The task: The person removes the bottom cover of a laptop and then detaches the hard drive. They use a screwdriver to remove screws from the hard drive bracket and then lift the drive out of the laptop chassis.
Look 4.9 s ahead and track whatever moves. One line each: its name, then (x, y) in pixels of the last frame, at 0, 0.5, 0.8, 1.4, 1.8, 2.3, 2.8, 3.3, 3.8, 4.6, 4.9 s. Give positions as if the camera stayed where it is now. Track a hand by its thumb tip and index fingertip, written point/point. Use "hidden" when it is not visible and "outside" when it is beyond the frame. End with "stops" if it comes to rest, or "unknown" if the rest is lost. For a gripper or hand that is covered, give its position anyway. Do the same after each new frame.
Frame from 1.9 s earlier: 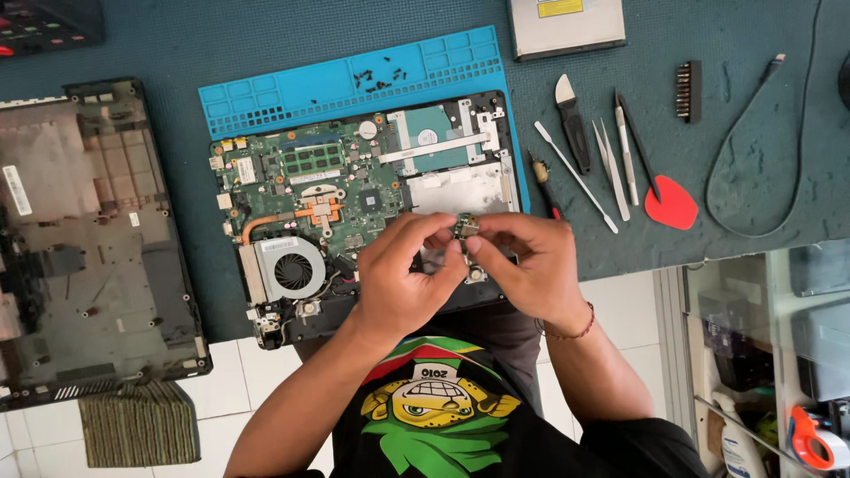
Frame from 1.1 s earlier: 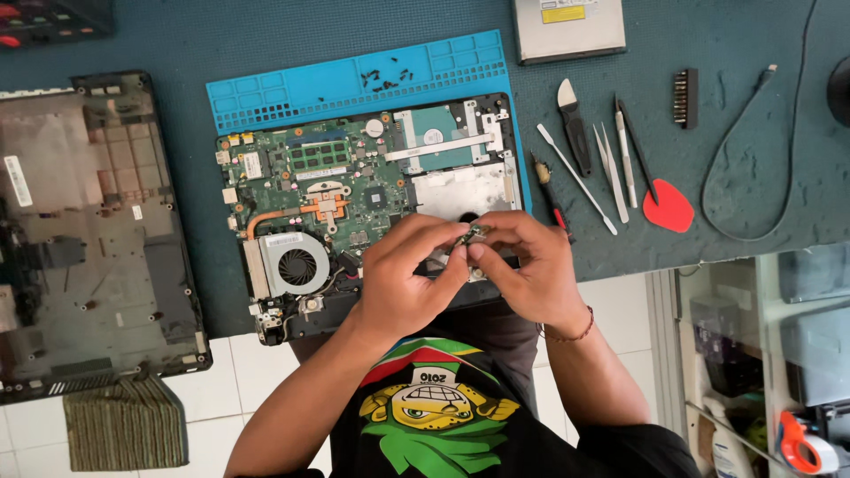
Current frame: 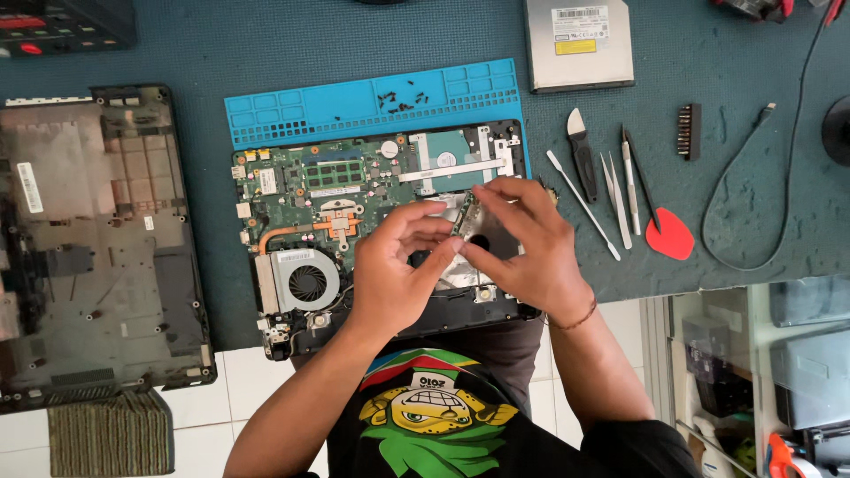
small green USB port circuit board: (464, 215) (497, 220) (481, 248) (505, 159) (492, 95) (484, 88) stops
left hand: (458, 242)/(441, 206) (479, 249)/(462, 213) (486, 254)/(466, 213) (456, 231)/(450, 204) (445, 214)/(435, 215) (457, 249)/(446, 217) (356, 274)/(335, 290) (304, 306)/(261, 261) (302, 302)/(257, 257) (285, 290)/(250, 261) (287, 290)/(251, 262)
right hand: (460, 237)/(477, 190) (529, 231)/(469, 209) (517, 261)/(458, 236) (489, 195)/(500, 140) (483, 120)/(502, 82) (474, 111)/(499, 77) (537, 195)/(544, 186) (513, 258)/(529, 225) (507, 271)/(529, 226) (519, 266)/(537, 227) (517, 265)/(534, 228)

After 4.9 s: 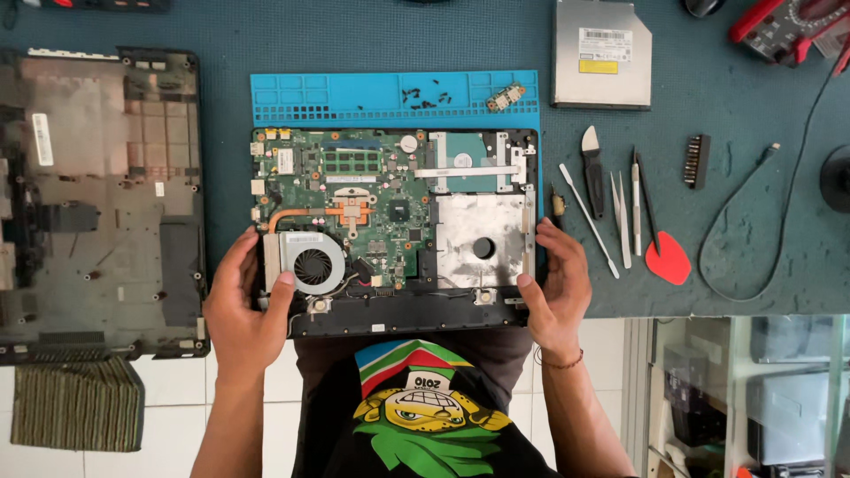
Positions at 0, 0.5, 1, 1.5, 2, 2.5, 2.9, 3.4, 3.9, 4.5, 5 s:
flat ribbon cable, white and black sides: (466, 171) (466, 171) (466, 171) (466, 171) (466, 171) (453, 179) (455, 172) (463, 168) (457, 170) (450, 176) (438, 179)
left hand: (288, 275)/(255, 242) (288, 272)/(254, 239) (298, 244)/(244, 203) (321, 222)/(291, 188) (406, 186)/(413, 174) (417, 177)/(416, 179) (409, 179)/(410, 165) (412, 179)/(406, 187) (413, 178)/(405, 180) (402, 168)/(405, 174) (404, 171)/(416, 169)
right hand: (519, 273)/(539, 239) (523, 271)/(543, 241) (511, 260)/(530, 241) (552, 230)/(575, 221) (565, 227)/(574, 214) (444, 186)/(441, 168) (438, 179)/(436, 166) (457, 174)/(449, 160) (446, 173)/(440, 162) (436, 181)/(430, 171) (426, 178)/(421, 172)

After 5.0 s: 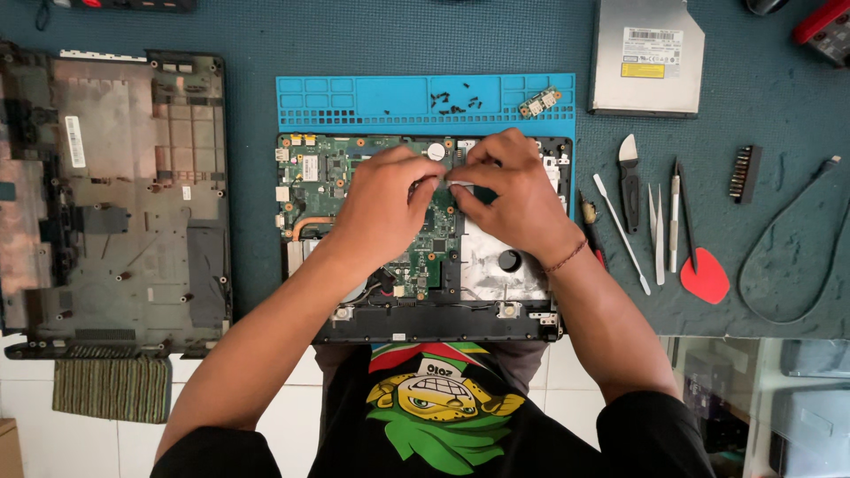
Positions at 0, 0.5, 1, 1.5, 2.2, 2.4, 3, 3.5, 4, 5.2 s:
flat ribbon cable, white and black sides: (467, 185) (463, 186) (460, 188) (457, 191) (500, 183) (481, 183) (499, 183) (471, 185) (403, 158) (332, 83)
left hand: (434, 178)/(446, 176) (441, 186)/(447, 160) (441, 190)/(441, 167) (439, 191)/(423, 173) (444, 187)/(459, 172) (433, 184)/(448, 173) (448, 186)/(449, 186) (421, 180)/(423, 181) (364, 153)/(367, 157) (292, 94)/(276, 96)
right hand: (457, 185)/(452, 180) (450, 189)/(451, 178) (448, 191)/(451, 184) (444, 193)/(448, 188) (483, 180)/(481, 177) (449, 188)/(453, 181) (490, 180)/(491, 172) (492, 216)/(488, 211) (449, 181)/(443, 164) (398, 104)/(396, 84)

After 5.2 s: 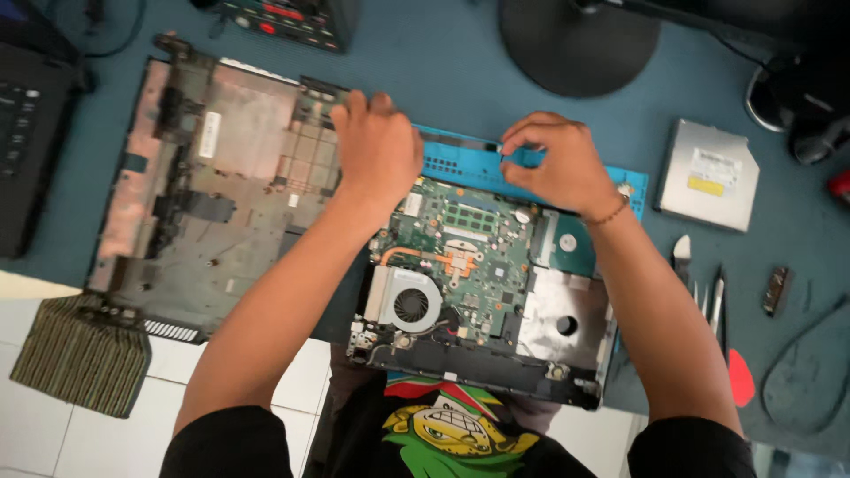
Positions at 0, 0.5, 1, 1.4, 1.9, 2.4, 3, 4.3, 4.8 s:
left hand: (409, 139)/(395, 137) (515, 248)/(516, 229) (519, 252)/(523, 235) (513, 257)/(520, 241) (515, 251)/(522, 248) (516, 252)/(515, 254) (539, 261)/(541, 260) (533, 261)/(537, 260) (535, 270)/(541, 267)
right hand: (502, 168)/(506, 152) (543, 239)/(549, 230) (556, 236)/(565, 230) (532, 248)/(538, 240) (532, 245)/(536, 239) (531, 250)/(536, 240) (539, 257)/(549, 255) (539, 265)/(549, 257) (545, 270)/(556, 266)

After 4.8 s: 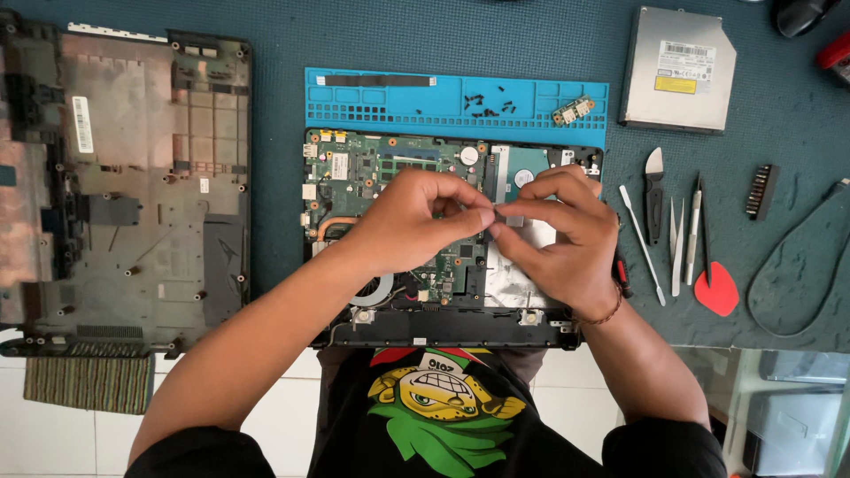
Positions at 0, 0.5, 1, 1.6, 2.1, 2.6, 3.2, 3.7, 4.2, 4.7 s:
left hand: (480, 219)/(489, 214) (479, 220)/(493, 225) (459, 201)/(462, 208) (460, 203)/(465, 200) (452, 203)/(450, 207) (459, 210)/(464, 205) (459, 215)/(474, 198) (471, 218)/(476, 199) (494, 217)/(517, 152) (502, 229)/(538, 146)
right hand: (490, 218)/(500, 212) (491, 221)/(502, 218) (480, 204)/(488, 190) (479, 196)/(485, 188) (480, 195)/(482, 189) (505, 206)/(493, 201) (584, 187)/(587, 168) (608, 206)/(630, 158) (550, 221)/(565, 142) (542, 215)/(562, 139)

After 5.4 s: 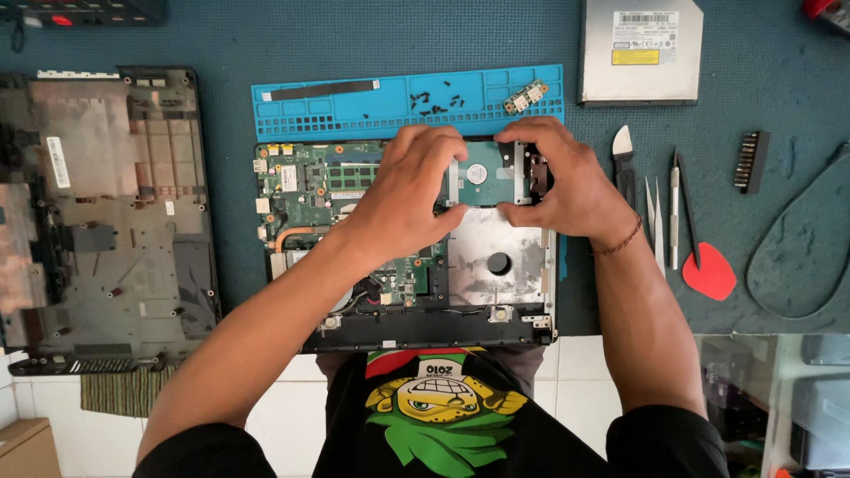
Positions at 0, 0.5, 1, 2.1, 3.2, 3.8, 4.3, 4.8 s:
2.5-inch hard drive in metal bracket: (485, 174) (495, 173) (503, 165) (452, 197) (444, 194) (443, 194) (437, 204) (510, 153)
left hand: (457, 207)/(464, 161) (469, 203)/(470, 163) (481, 211)/(478, 147) (418, 225)/(377, 143) (407, 205)/(377, 142) (406, 204)/(374, 141) (465, 271)/(396, 174) (488, 228)/(451, 144)
right hand: (502, 202)/(504, 136) (511, 205)/(508, 130) (557, 151)/(546, 155) (502, 205)/(455, 203) (486, 223)/(442, 203) (484, 222)/(441, 204) (440, 293)/(443, 196) (499, 216)/(552, 142)

